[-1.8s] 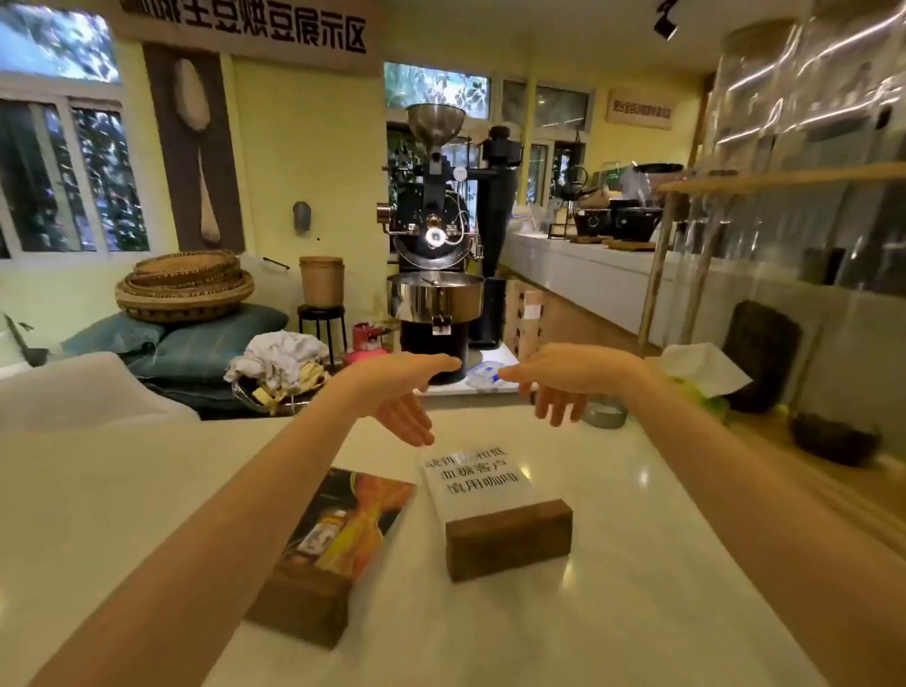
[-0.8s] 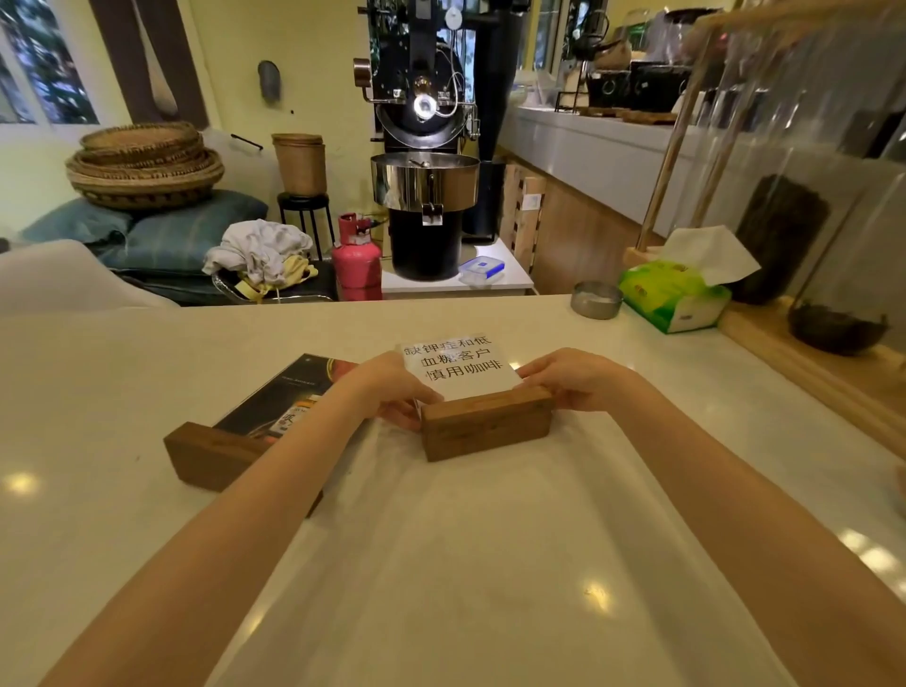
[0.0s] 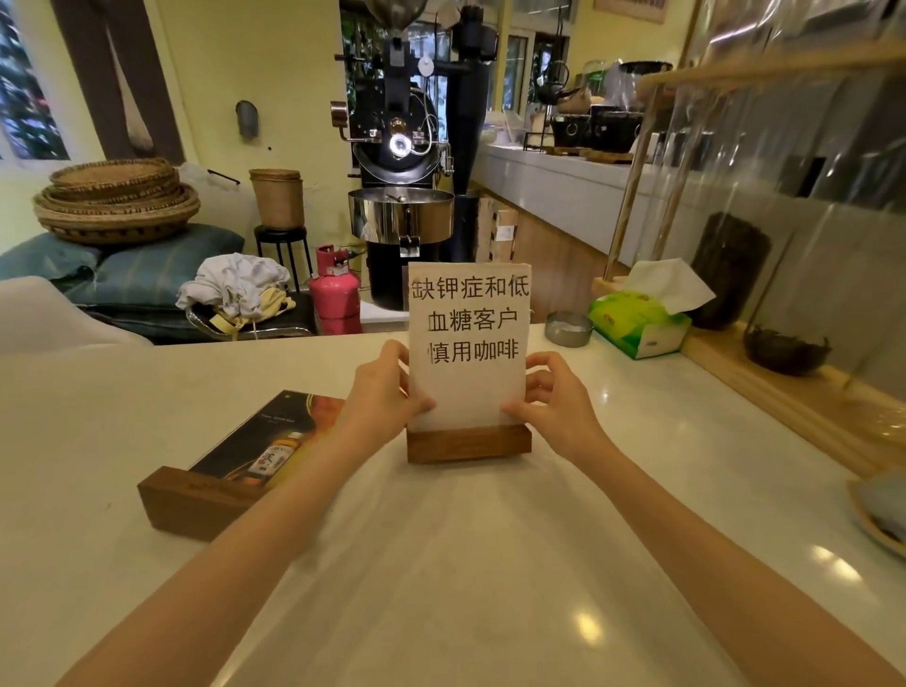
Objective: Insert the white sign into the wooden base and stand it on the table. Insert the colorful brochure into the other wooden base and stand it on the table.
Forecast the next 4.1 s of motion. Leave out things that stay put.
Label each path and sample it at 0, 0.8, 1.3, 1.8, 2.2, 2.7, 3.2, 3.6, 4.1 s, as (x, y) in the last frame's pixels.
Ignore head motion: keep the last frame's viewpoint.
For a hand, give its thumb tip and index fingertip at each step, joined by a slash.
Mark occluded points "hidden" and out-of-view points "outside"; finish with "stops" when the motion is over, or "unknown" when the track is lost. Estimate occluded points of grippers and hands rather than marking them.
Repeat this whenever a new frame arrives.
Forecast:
white text sign with wooden base: (469, 363) (479, 381) stops
colorful brochure with wooden base: (255, 456) (255, 456) (255, 456) (239, 474) (242, 473) (243, 444) (255, 393) (263, 401) (255, 400)
left hand: (436, 399)/(415, 363) (435, 414)/(419, 385) (369, 409)/(377, 407) (234, 443)/(231, 437) (233, 456)/(234, 451) (238, 437)/(234, 407) (259, 410)/(236, 351) (269, 415)/(247, 367) (270, 404)/(221, 349)
right hand: (500, 399)/(519, 365) (507, 415)/(529, 386) (442, 425)/(436, 432) (325, 464)/(311, 481) (299, 478)/(308, 474) (305, 448)/(321, 435) (326, 422)/(343, 390) (335, 436)/(351, 401) (338, 432)/(352, 399)

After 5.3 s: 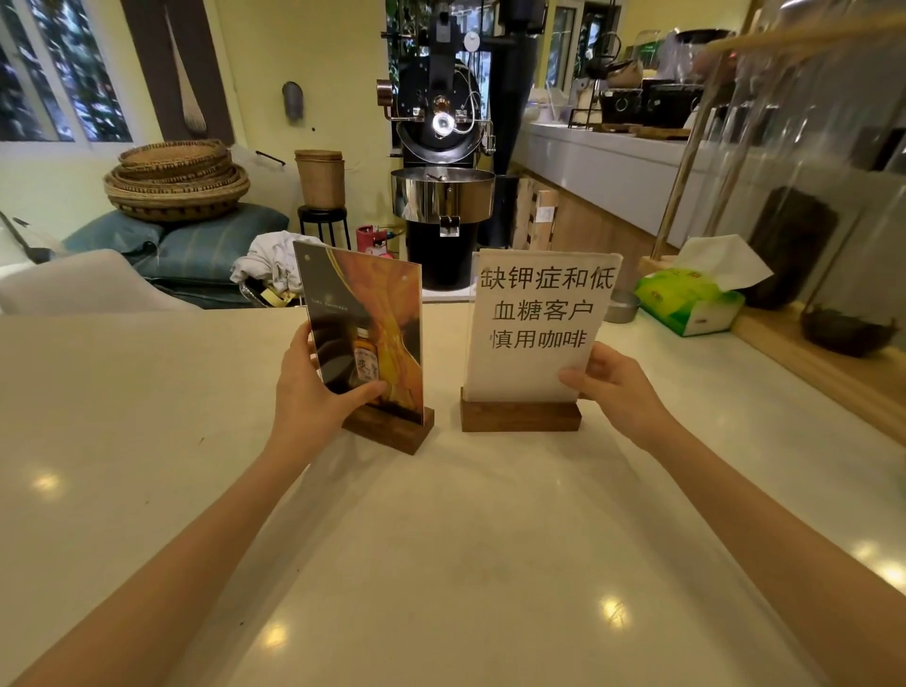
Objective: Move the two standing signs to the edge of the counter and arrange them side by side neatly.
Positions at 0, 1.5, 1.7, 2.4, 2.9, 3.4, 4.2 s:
white text sign with wooden base: (537, 341) (844, 363) (862, 366) (889, 373) outside (901, 369) (901, 369)
colorful brochure with wooden base: (368, 347) (712, 305) (737, 304) (776, 304) (789, 300) (794, 294) (796, 294)
left hand: (386, 381)/(324, 316) (715, 331)/(673, 278) (739, 329)/(703, 274) (778, 327)/(741, 277) (804, 320)/(768, 264) (775, 343)/(764, 332) (765, 358)/(763, 346)
right hand: (563, 374)/(560, 341) (884, 396)/(891, 374) (905, 399)/outside outside outside (845, 227)/(846, 229) (829, 238)/(836, 238)

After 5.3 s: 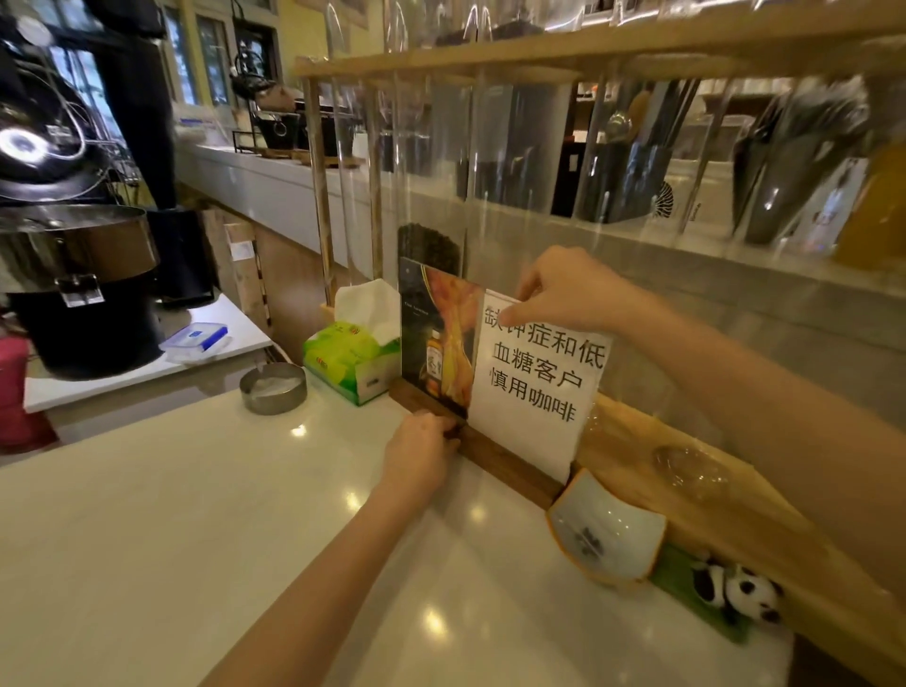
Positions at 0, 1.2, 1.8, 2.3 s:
right hand: (496, 313)/(513, 313) (511, 311)/(517, 304) (511, 318)/(517, 307) (504, 286)/(511, 248)

